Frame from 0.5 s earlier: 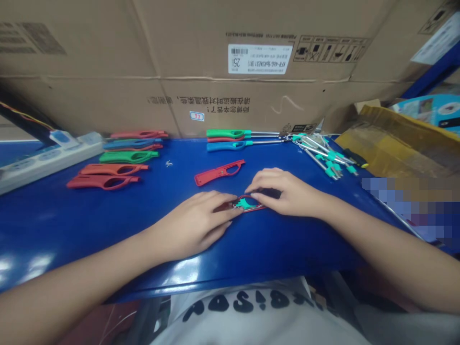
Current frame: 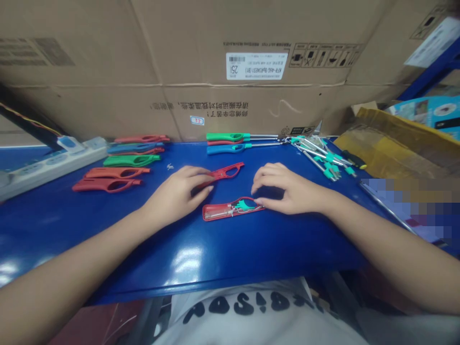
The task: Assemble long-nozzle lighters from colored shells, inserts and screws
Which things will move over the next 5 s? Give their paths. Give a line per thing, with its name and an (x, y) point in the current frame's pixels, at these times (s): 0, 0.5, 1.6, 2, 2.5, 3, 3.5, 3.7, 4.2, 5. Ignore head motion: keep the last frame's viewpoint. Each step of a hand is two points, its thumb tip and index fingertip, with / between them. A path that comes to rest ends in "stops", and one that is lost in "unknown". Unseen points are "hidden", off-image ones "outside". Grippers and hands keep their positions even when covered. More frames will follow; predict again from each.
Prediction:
red lighter body with green insert and metal nozzle: (234, 209) (232, 208) (234, 206) (232, 205) (232, 204) (231, 204) (233, 199) (235, 189) (232, 184) (230, 209)
red lighter shell cover: (219, 173) (219, 178) (234, 197) (232, 195) (230, 201) (230, 200) (231, 195) (233, 186) (230, 185) (229, 208)
left hand: (212, 188)/(218, 181) (212, 188)/(216, 185) (221, 184)/(225, 188) (223, 204)/(224, 193) (220, 210)/(223, 199) (215, 209)/(221, 200) (221, 203)/(224, 195) (219, 197)/(221, 187) (220, 191)/(220, 182) (229, 218)/(233, 210)
right hand: (257, 200)/(254, 197) (254, 208)/(257, 209) (246, 209)/(240, 191) (244, 203)/(239, 191) (242, 209)/(237, 196) (243, 210)/(238, 195) (245, 201)/(245, 195) (250, 192)/(252, 185) (256, 181)/(260, 186) (244, 209)/(237, 204)

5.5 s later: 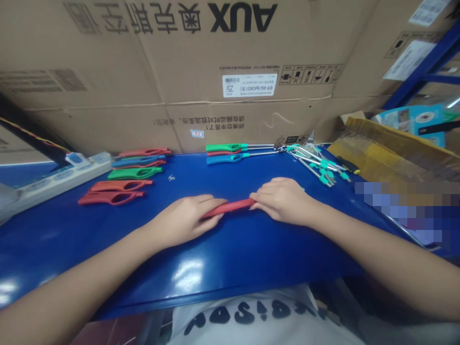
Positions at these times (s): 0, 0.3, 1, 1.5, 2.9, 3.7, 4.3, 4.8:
red lighter body with green insert and metal nozzle: (232, 207) (234, 202) (232, 200) (228, 201) (233, 205) (238, 201) (240, 204) (245, 207)
red lighter shell cover: (231, 206) (233, 200) (231, 198) (227, 200) (232, 203) (236, 199) (238, 202) (243, 205)
left hand: (222, 217)/(230, 204) (218, 209)/(226, 199) (217, 206)/(225, 193) (224, 211)/(225, 204) (222, 213)/(227, 198) (220, 212)/(227, 198) (221, 213)/(230, 199) (227, 217)/(235, 206)
right hand: (251, 204)/(251, 202) (252, 203)/(249, 192) (255, 197)/(247, 191) (257, 194)/(252, 191) (259, 200)/(258, 198) (342, 162)/(343, 158) unknown

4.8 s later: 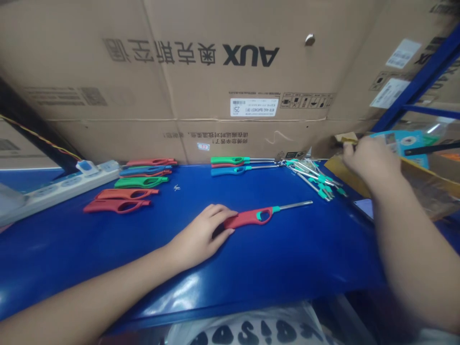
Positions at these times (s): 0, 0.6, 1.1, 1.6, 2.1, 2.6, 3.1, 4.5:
black and yellow screwdriver: (348, 146) (203, 180) (202, 178) (215, 172) (257, 185) (259, 187) (260, 189) (260, 207)
small silver screw: hidden hidden (172, 190) (184, 194) (230, 221) (230, 221) (231, 227) (242, 246)
left hand: (232, 228)/(240, 217) (234, 233)/(243, 219) (233, 235)/(243, 221) (234, 234)/(244, 219) (239, 241)/(246, 215) (234, 226)/(237, 225) (235, 229)/(239, 231) (242, 254)/(241, 259)
right hand: (344, 144)/(356, 148) (202, 179)/(199, 181) (199, 179)/(197, 179) (221, 157)/(227, 167) (267, 158)/(260, 172) (264, 164)/(263, 173) (265, 168)/(263, 175) (257, 193)/(257, 194)

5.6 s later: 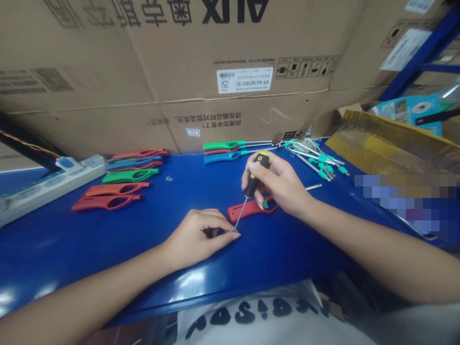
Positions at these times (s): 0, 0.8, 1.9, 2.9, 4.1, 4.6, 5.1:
black and yellow screwdriver: (252, 185) (238, 191) (253, 179) (261, 174) (266, 171) (263, 175) (256, 180)
small silver screw: (234, 230) hidden (233, 211) stops
left hand: (239, 234)/(240, 237) (238, 240)/(242, 238) (233, 221)/(238, 206) (230, 216)/(233, 214) (234, 223)/(236, 221) (233, 222)/(235, 223) (236, 228)/(238, 207)
right hand: (247, 162)/(251, 168) (233, 216)/(221, 164) (242, 194)/(253, 149) (246, 190)/(268, 140) (250, 187)/(273, 129) (246, 194)/(269, 142) (241, 199)/(252, 150)

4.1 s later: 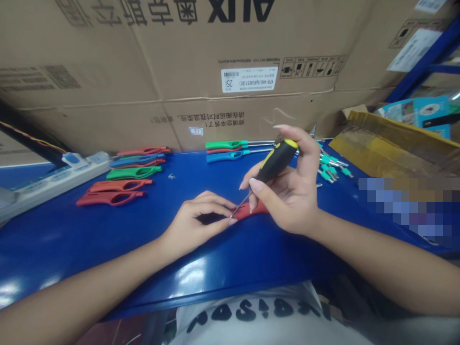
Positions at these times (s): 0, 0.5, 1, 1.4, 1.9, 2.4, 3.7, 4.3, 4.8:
black and yellow screwdriver: (269, 170) (265, 174) (258, 178) (253, 182) (256, 181) (250, 181) (244, 179) (240, 176) (231, 181)
left hand: (235, 222)/(237, 220) (234, 221)/(236, 222) (237, 227)/(239, 206) (235, 225)/(238, 206) (234, 224)/(240, 209) (235, 222)/(242, 214) (236, 223)/(237, 211) (238, 225)/(240, 208) (238, 226)/(244, 208)
right hand: (252, 186)/(276, 128) (248, 193)/(272, 141) (243, 197)/(255, 148) (241, 201)/(248, 156) (242, 200)/(252, 153) (239, 201)/(246, 156) (239, 200)/(236, 154) (238, 187)/(225, 154) (222, 177)/(213, 159)

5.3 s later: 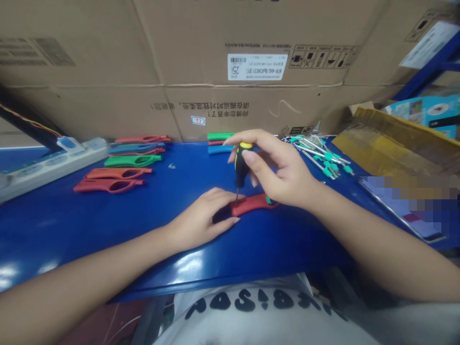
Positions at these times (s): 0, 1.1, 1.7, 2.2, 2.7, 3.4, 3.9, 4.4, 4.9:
red lighter shell cover: (251, 201) (251, 202) (250, 202) (250, 203) (249, 203) (250, 203) (246, 205) (247, 206) (244, 208)
black and yellow screwdriver: (241, 169) (249, 173) (244, 168) (245, 169) (248, 177) (250, 174) (246, 174) (239, 171) (244, 179)
right hand: (243, 157)/(228, 147) (239, 178)/(235, 156) (253, 164)/(229, 146) (245, 168)/(231, 149) (244, 177)/(227, 153) (233, 188)/(229, 159) (240, 181)/(226, 144) (244, 171)/(220, 144) (230, 193)/(220, 163)

